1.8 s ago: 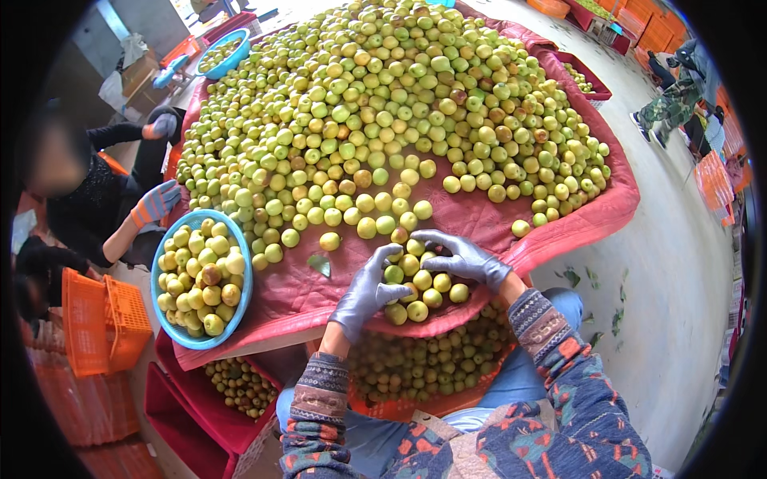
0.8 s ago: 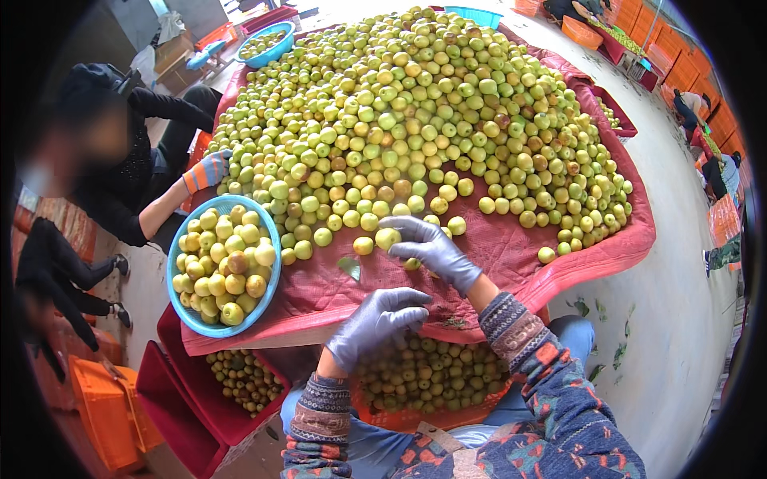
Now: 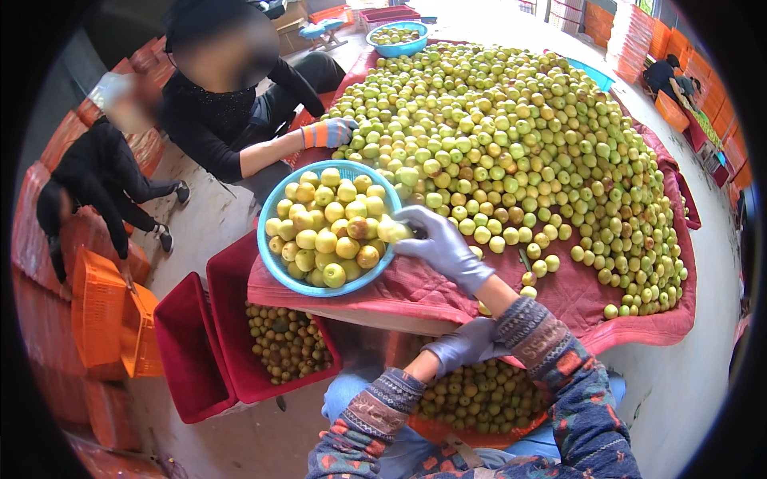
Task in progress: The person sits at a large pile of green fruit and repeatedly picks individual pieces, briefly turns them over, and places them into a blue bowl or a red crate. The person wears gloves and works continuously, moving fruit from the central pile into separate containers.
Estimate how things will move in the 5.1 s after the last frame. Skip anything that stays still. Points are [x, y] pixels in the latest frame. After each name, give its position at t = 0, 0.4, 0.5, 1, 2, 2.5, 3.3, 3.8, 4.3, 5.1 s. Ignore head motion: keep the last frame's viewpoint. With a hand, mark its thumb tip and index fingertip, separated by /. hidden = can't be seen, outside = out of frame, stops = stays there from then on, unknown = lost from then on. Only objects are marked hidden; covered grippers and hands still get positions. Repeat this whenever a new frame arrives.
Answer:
handful of green fruit: hidden hidden hidden hidden hidden [516, 297] [523, 303] [538, 355] hidden hidden
left hand: [511, 345]/[517, 332] [499, 339]/[506, 318] [499, 324]/[500, 311] [460, 269]/[444, 244] [462, 262]/[445, 241] [489, 276]/[487, 250] [502, 323]/[507, 273] [532, 372]/[546, 331] [524, 326]/[530, 317] [458, 249]/[480, 255]
right hand: [395, 246]/[395, 220] [362, 203]/[361, 181] [406, 202]/[403, 178] [511, 201]/[516, 186] [512, 223]/[510, 202] [559, 283]/[565, 260] [545, 301]/[546, 277] [554, 358]/[543, 331] [508, 263]/[503, 254] [507, 269]/[508, 243]

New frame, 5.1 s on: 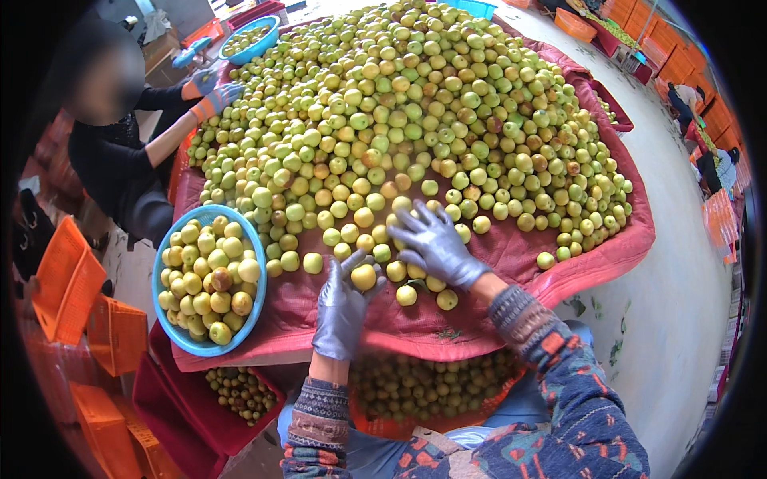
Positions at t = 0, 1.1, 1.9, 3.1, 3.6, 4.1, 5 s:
large yellow fruit: [363, 277] [191, 288] hidden hidden hidden hidden hidden
left hand: [331, 259]/[363, 252] [203, 282]/[182, 276] [271, 273]/[250, 249] [398, 304]/[389, 269] [361, 292]/[331, 240] [382, 304]/[360, 244] [355, 313]/[335, 263]
right hand: [403, 254]/[393, 226] [381, 268]/[374, 251] [473, 255]/[470, 232] [502, 168]/[518, 151] [413, 209]/[419, 189] [449, 195]/[458, 167] [485, 273]/[482, 254]

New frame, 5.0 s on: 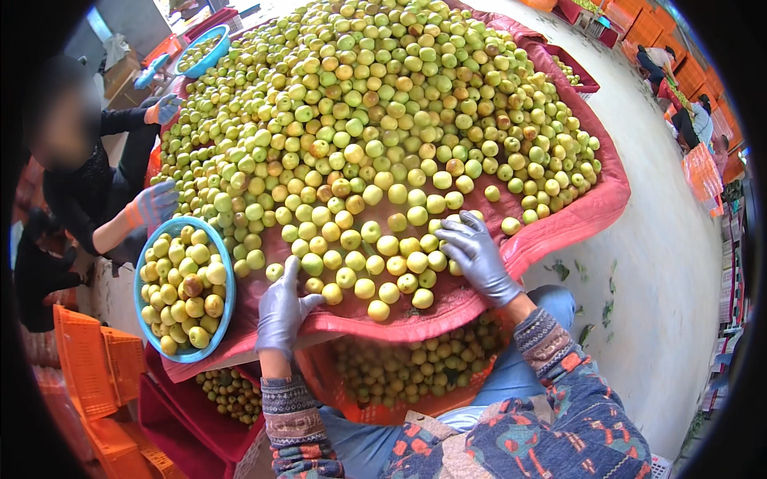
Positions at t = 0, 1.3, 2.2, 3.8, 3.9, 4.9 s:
yellow-green fruit: hidden hidden hidden [404, 214] [408, 216] [251, 265]
handful of green fruit: [389, 273] [426, 321] hidden hidden hidden hidden
left hand: [324, 302]/[298, 256] [429, 330]/[427, 289] [377, 301]/[370, 267] [356, 311]/[349, 266] [357, 312]/[351, 268] [263, 253]/[258, 250]
right hand: [448, 246]/[442, 227] [427, 295]/[412, 282] [390, 204]/[390, 195] [410, 202]/[392, 202] [415, 203]/[395, 203] [399, 255]/[386, 228]

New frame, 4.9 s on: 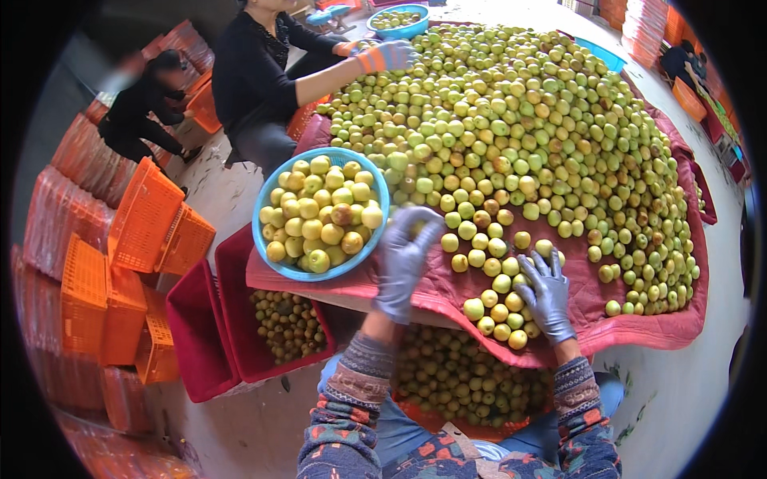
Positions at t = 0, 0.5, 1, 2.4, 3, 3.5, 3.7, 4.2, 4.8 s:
yellow fruit with brown patch: hidden hidden hidden [521, 304] [515, 287] [504, 270] [432, 231] hidden hidden
left hand: [433, 223]/[430, 218] [286, 213]/[266, 201] [438, 226]/[437, 211] [514, 308]/[520, 290] [506, 277]/[514, 293] [490, 273]/[490, 269] [489, 283]/[485, 276] [477, 276]/[464, 245] [489, 297]/[489, 262]
right hand: [520, 286]/[522, 258] [540, 267]/[548, 245] [520, 323]/[521, 305] [537, 301]/[537, 271] [521, 299]/[522, 271] [506, 269]/[499, 251] [427, 225]/[420, 215] [403, 174]/[399, 163] [567, 262]/[563, 255]

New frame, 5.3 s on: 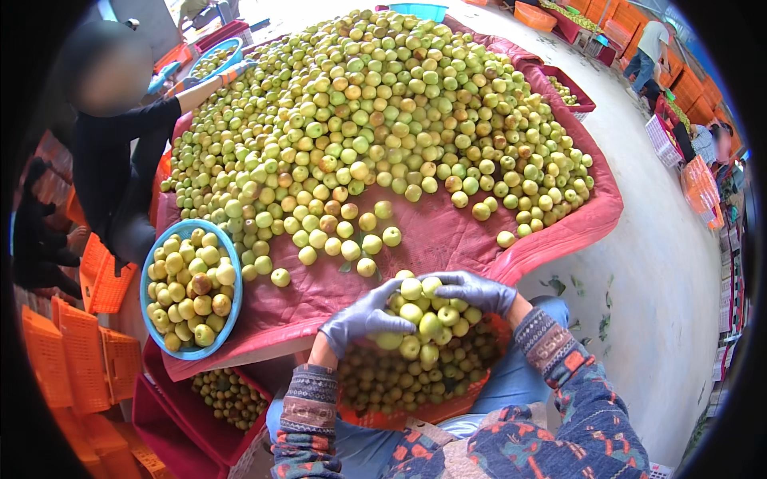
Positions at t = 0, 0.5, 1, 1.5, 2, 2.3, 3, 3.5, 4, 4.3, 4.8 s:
handful of green fruit: hidden hidden hidden hidden hidden hidden hidden [399, 277] [399, 277] [399, 277] [407, 299]
left hand: [412, 331]/[411, 282] [343, 262]/[335, 246] [311, 266]/[299, 254] [290, 256]/[282, 248] [344, 260]/[319, 230] [394, 296]/[397, 259] [346, 295]/[337, 251] [352, 290]/[355, 266] [325, 290]/[323, 276] [332, 299]/[327, 275] [389, 315]/[380, 273]
right hand: [433, 295]/[416, 286] [459, 187]/[462, 163] [385, 144]/[407, 135] [336, 161]/[338, 156] [389, 242]/[373, 220] [438, 247]/[424, 216] [412, 282]/[397, 261] [451, 283]/[443, 257] [449, 302]/[447, 270] [433, 291]/[434, 259] [422, 294]/[411, 274]

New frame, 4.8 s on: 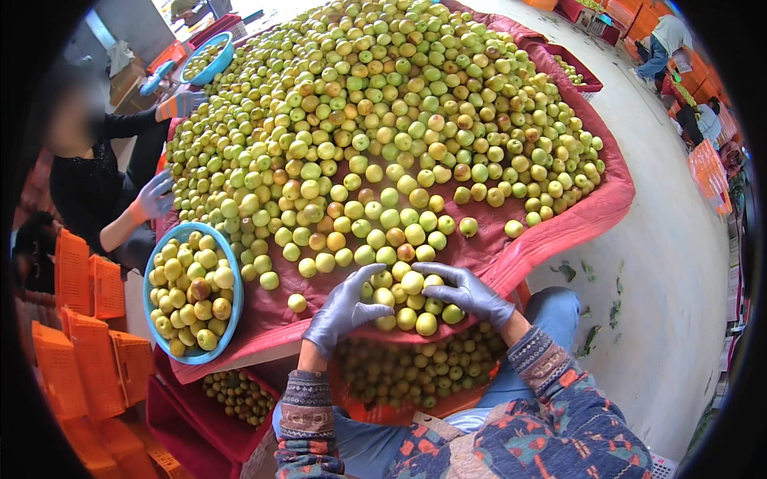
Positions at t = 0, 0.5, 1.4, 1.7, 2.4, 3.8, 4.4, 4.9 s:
handful of green fruit: [409, 298] [423, 362] hidden hidden hidden hidden hidden hidden
handful of green fruit: hidden hidden [396, 283] [396, 283] [409, 299] hidden hidden hidden
handful of green fruit: hidden hidden hidden hidden hidden [415, 281] [428, 358] hidden
left hand: [392, 312]/[383, 267] [406, 362]/[425, 342] [300, 296]/[275, 267] [332, 299]/[306, 265] [393, 320]/[388, 263] [373, 290]/[368, 272] [411, 345]/[423, 325] [362, 281]/[362, 270]
right hand: [426, 290]/[415, 268] [446, 318]/[426, 291] [473, 247]/[472, 213] [431, 252]/[426, 228] [430, 278]/[414, 271] [439, 251]/[429, 235] [457, 297]/[439, 287] [429, 192]/[425, 180]

